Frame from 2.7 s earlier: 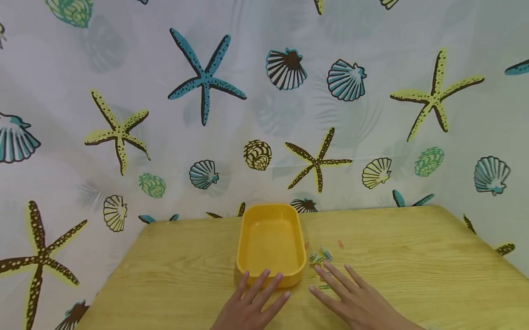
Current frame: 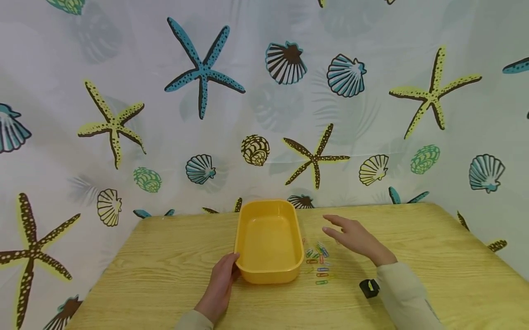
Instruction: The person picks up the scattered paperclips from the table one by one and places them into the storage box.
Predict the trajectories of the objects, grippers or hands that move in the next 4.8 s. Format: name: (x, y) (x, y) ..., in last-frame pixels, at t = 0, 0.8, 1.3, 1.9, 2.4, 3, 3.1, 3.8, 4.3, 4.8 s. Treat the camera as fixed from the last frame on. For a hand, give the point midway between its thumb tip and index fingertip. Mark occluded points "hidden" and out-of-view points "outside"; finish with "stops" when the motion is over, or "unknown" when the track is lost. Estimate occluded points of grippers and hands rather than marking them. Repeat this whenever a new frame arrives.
red paperclip: (338, 240) (338, 240) (338, 241) (342, 241) (343, 239) (325, 225) (321, 224) (303, 232) (292, 245) (289, 247)
right hand: (322, 219) (335, 223) (336, 233) (340, 236) (339, 233) (322, 218) (319, 217) (303, 224) (292, 238) (289, 241)

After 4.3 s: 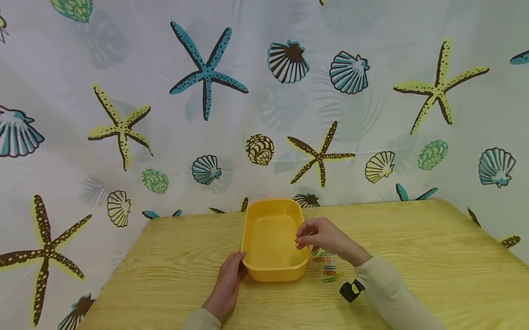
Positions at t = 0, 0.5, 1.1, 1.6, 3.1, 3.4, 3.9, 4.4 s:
red paperclip: (298, 243) (294, 246) (294, 247) (286, 265) stops
right hand: (297, 236) (295, 239) (294, 240) (296, 239) (334, 264) (333, 266) (338, 266) (343, 261)

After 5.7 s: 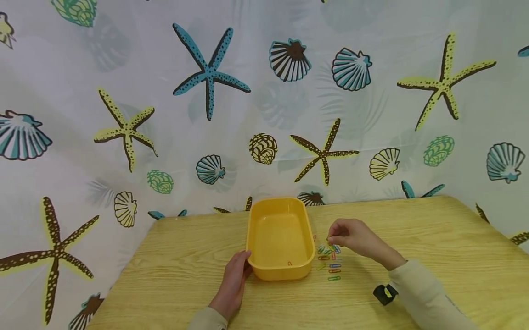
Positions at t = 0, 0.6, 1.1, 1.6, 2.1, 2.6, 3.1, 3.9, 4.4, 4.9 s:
yellow paperclip: (329, 242) (314, 242) (288, 237) (284, 240) (274, 253) (265, 265) stops
right hand: (327, 235) (313, 234) (288, 231) (285, 234) (285, 231) (285, 231) (297, 225) (334, 243) (336, 251) (341, 255)

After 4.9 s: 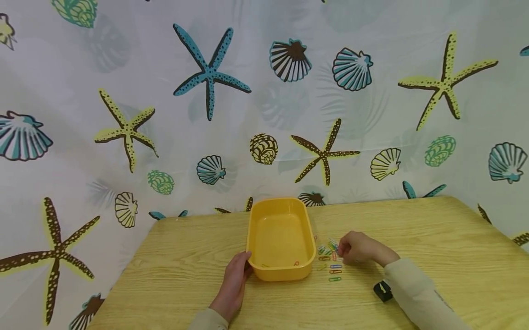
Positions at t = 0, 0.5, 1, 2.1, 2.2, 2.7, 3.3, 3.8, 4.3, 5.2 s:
pale blue paperclip: (338, 252) (342, 253) (338, 239) (292, 236) (292, 236) (291, 237) (283, 260) stops
right hand: (342, 255) (341, 253) (335, 235) (292, 230) (292, 231) (291, 232) (290, 231) (289, 230) (304, 228) (330, 253)

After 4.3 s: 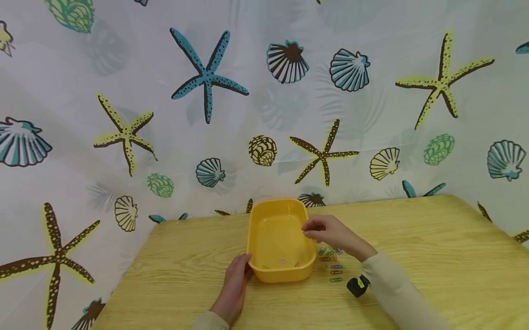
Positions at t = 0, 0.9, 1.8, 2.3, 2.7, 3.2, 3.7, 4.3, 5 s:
blue paperclip: (336, 267) (336, 267) (337, 267) (338, 266) (337, 255) (332, 236) (323, 232) (299, 229) (292, 231)
right hand: (304, 229) (330, 254) (338, 261) (337, 261) (337, 251) (330, 232) (320, 228) (298, 225) (292, 227)

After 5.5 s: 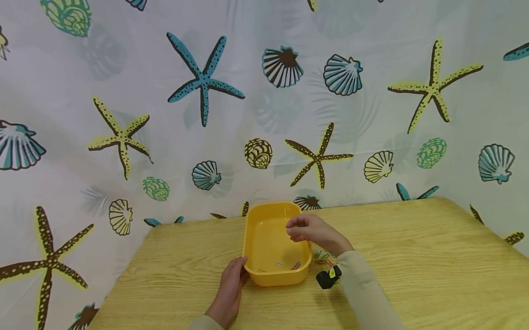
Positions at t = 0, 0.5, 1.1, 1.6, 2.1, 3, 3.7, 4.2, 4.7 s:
red paperclip: (331, 275) (331, 275) (331, 275) (331, 275) (331, 275) (331, 273) (331, 254) (320, 237) (295, 234)
right hand: (287, 228) (292, 226) (321, 240) (321, 256) (325, 264) (330, 268) (331, 251) (320, 234) (295, 230)

